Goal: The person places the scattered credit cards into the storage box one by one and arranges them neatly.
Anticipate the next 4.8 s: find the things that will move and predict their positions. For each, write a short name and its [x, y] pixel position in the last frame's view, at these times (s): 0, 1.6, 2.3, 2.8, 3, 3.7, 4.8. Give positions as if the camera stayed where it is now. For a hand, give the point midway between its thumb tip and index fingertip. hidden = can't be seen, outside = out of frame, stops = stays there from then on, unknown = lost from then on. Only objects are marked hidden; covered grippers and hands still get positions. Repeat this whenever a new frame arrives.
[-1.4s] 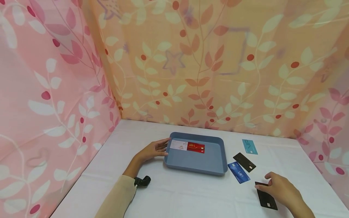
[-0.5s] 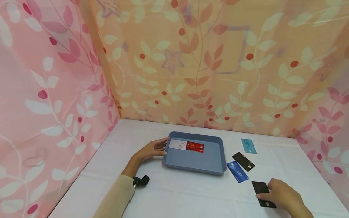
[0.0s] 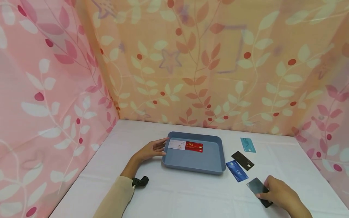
black credit card: [260, 192] [270, 188] [266, 172] [263, 166] [260, 164] [250, 160] [235, 153]
right hand: [262, 195] [268, 187] [271, 176] [268, 169] [265, 166] [255, 160] [240, 153]

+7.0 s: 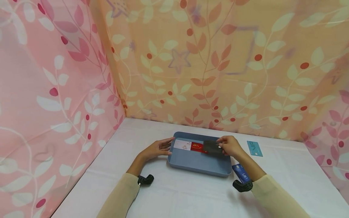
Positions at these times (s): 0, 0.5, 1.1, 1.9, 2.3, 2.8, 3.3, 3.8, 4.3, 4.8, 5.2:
right hand: [218, 144] [214, 145] [212, 145] [212, 147] [213, 148] [212, 146] [215, 142] [222, 145] [236, 147] [246, 153] [249, 157]

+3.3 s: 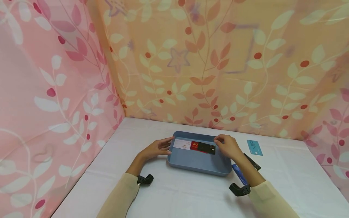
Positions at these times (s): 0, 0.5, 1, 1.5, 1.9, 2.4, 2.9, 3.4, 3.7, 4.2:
right hand: [214, 141] [222, 145] [236, 146] [246, 152] [249, 157] [252, 161] [252, 166] stops

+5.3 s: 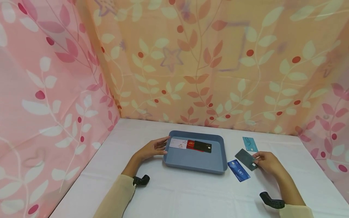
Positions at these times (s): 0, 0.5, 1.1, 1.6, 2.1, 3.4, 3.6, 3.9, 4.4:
black credit card: [247, 160] [247, 152] [247, 149] [244, 149] [239, 150] [223, 155] [221, 155] [216, 155] [209, 155]
right hand: [255, 161] [256, 154] [256, 151] [253, 150] [248, 149] [229, 151] [227, 151] [224, 152] [217, 152]

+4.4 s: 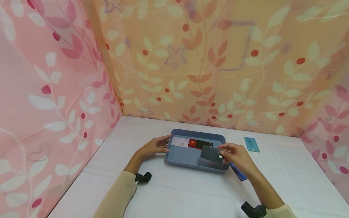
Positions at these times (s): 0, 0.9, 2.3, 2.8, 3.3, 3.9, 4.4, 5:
black credit card: [212, 154] [199, 151] [182, 154] [179, 153] stops
right hand: [219, 151] [205, 146] [187, 148] [184, 148] [183, 149] [183, 151] [184, 152] [189, 151]

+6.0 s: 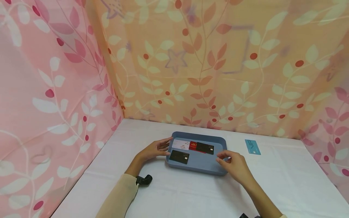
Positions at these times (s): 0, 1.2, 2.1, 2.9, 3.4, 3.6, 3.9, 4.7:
dark blue VIP card: [241, 173] [241, 173] [240, 173] [240, 172] [241, 172] [241, 171] [243, 171] [247, 165]
right hand: [216, 159] [237, 160] [237, 166] [239, 171] [240, 171] [241, 172] [244, 170] [249, 163]

